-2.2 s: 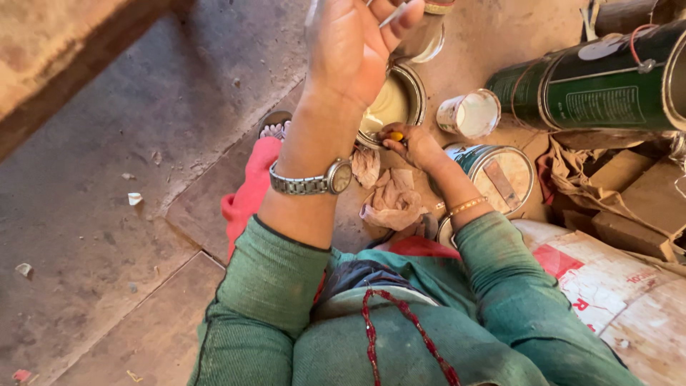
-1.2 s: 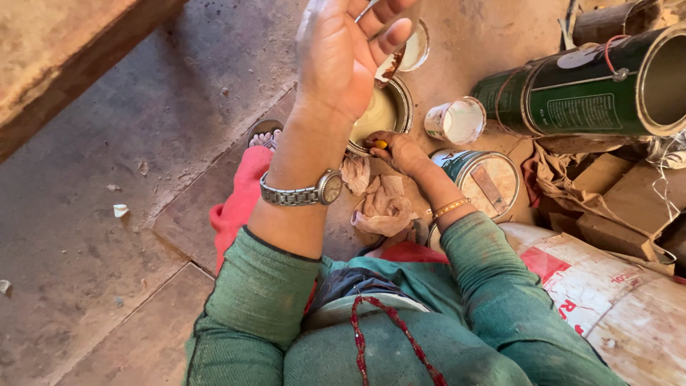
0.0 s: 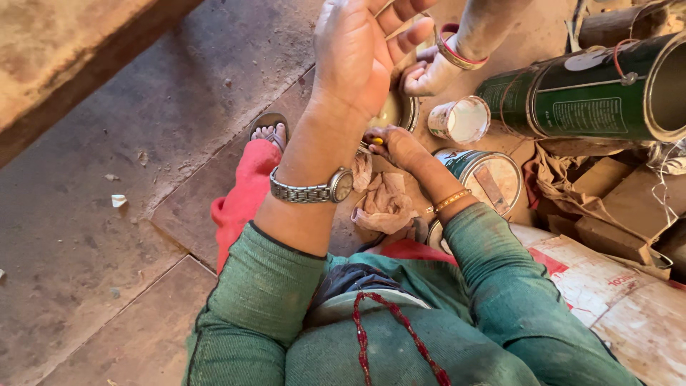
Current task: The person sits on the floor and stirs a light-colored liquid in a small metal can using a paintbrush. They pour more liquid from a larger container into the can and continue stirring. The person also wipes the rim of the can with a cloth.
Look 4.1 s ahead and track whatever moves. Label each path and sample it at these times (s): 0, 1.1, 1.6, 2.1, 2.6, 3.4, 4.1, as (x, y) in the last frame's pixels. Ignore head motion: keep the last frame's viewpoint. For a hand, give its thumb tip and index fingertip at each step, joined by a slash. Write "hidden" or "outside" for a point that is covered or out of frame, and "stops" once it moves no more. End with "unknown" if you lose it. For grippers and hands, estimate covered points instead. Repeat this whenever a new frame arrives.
paintbrush with red and yellow handle: (376, 140) hidden (382, 120) (385, 124) (387, 119) (377, 127) (397, 97)
right hand: (372, 149)/(368, 136) (377, 123)/(383, 116) (378, 121)/(381, 113) (377, 126)/(378, 121) (382, 118)/(383, 116) (371, 125)/(376, 112) (385, 103)/(389, 99)

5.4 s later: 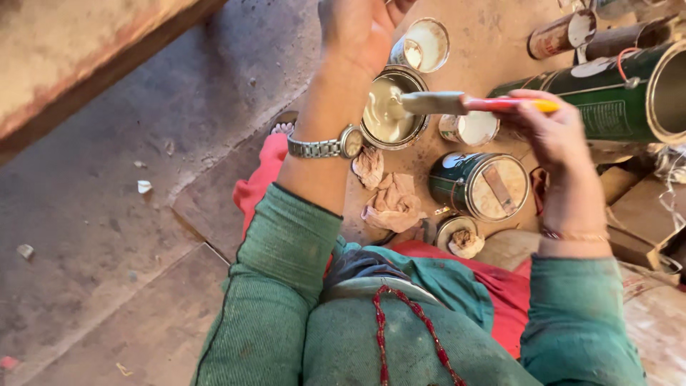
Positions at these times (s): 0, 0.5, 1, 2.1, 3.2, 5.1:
paintbrush with red and yellow handle: (472, 104) (548, 96) (464, 108) (365, 100) (371, 91) (345, 110)
right hand: (521, 103)/(513, 94) (627, 110)/(621, 99) (487, 119)/(488, 105) (461, 215)/(465, 201) outside outside

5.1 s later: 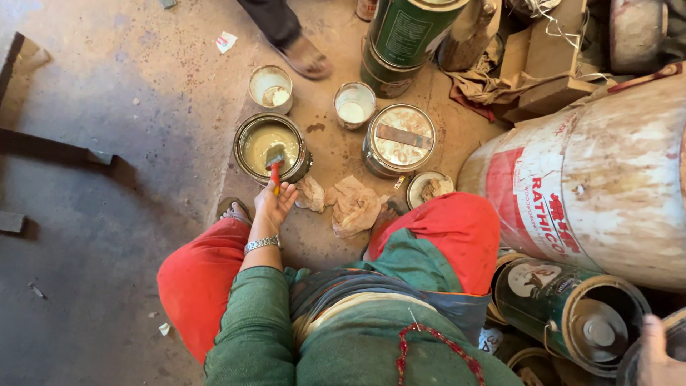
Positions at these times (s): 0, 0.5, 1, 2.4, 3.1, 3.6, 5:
paintbrush with red and yellow handle: (275, 170) (279, 166) (268, 165) (247, 166) (257, 156) (259, 166) (269, 164)
large round dusty barrel lid: (659, 354) hidden hidden outside outside outside hidden
left hand: (271, 180)/(281, 181) (276, 177)/(286, 178) (263, 172)/(265, 172) (241, 166)/(237, 167) (240, 158)/(250, 164) (243, 168)/(253, 171) (261, 167)/(260, 170)

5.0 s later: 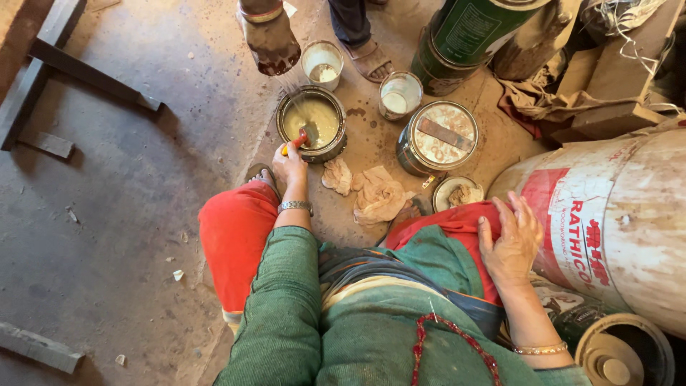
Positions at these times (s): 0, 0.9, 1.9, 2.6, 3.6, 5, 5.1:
paintbrush with red and yellow handle: (300, 139) (304, 127) (288, 114) hidden hidden hidden hidden
left hand: (292, 140)/(290, 143) (298, 126)/(291, 123) (288, 114)/(280, 113) (310, 118)/(306, 120) (286, 59)/(265, 53) stops
right hand: (481, 220)/(496, 198) (481, 221)/(496, 199) (480, 219)/(494, 200) (444, 196)/(450, 172) (311, 105)/(307, 97) (319, 99)/(325, 97) (328, 111)/(332, 108)

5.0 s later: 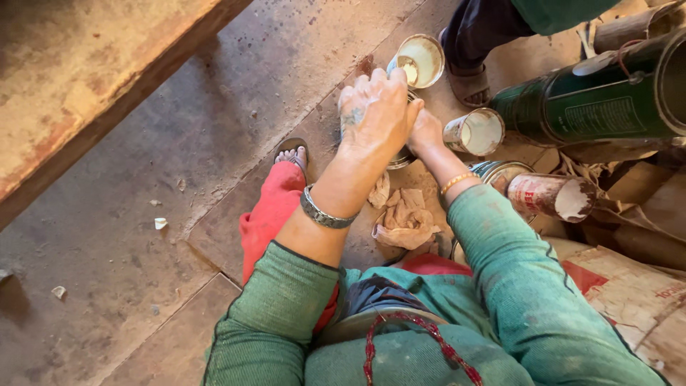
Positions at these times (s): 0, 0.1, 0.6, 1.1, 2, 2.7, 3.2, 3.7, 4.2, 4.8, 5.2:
paintbrush with red and yellow handle: hidden hidden (403, 134) (404, 128) hidden (388, 136) stops
small round paint can lid: (493, 282) (493, 282) (493, 282) (493, 282) (493, 282) (493, 282) (511, 257) (496, 284) (514, 274) (612, 238) (510, 42)
crumpled paint-stained whitish cloth: hidden hidden hidden hidden hidden hidden (528, 267) (514, 291) (525, 290) (641, 226) (538, 32)
left hand: (419, 105)/(398, 87) (420, 104)/(397, 85) (417, 100)/(392, 86) (416, 98)/(393, 82) (412, 111)/(388, 86) (351, 117)/(334, 97) (361, 133)/(354, 120) (390, 142)/(384, 132) (429, 137)/(424, 124) (415, 167)/(407, 150) (435, 174)/(431, 164)
right hand: (396, 120)/(401, 119) (396, 134)/(401, 132) (398, 141)/(403, 133) (397, 132)/(401, 121) (371, 155)/(374, 143) outside (516, 286)/(512, 282) (498, 292)/(494, 290) (498, 300)/(499, 298) (653, 279)/(644, 269) (535, 70)/(533, 69)

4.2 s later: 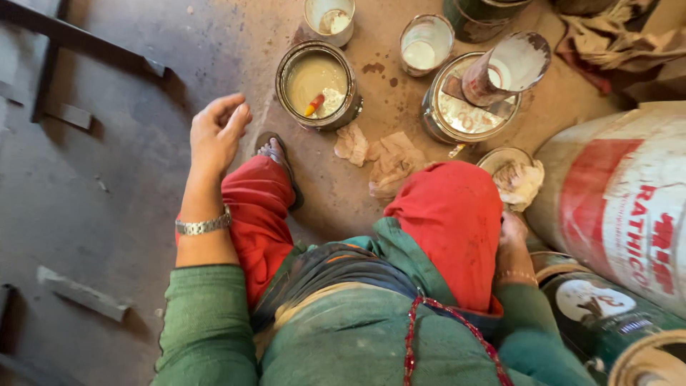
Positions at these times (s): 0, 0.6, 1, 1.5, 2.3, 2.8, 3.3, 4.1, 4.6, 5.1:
paintbrush with red and yellow handle: (315, 104) (315, 104) (315, 104) (315, 104) hidden hidden (291, 72) (324, 104) (329, 102) (333, 79)
small round paint can lid: (504, 174) (517, 84) outside outside (317, 8) stops
crumpled paint-stained whitish cloth: (520, 183) (531, 52) outside outside outside stops
left hand: (246, 109)/(244, 101) (279, 138)/(272, 127) (297, 133)/(293, 126) (307, 152)/(300, 114) (262, 107)/(243, 98) (297, 122)/(287, 114) (245, 91)/(220, 83) (240, 82)/(215, 80) (243, 85)/(220, 82) (247, 86)/(223, 82)
right hand: (502, 208)/(503, 206) (591, 98)/(580, 93) outside (366, 2)/(379, 6) (267, 128)/(266, 125) (301, 126)/(292, 123) (279, 74)/(278, 62) (308, 100)/(305, 92) (316, 103)/(306, 100) (322, 71)/(328, 65)

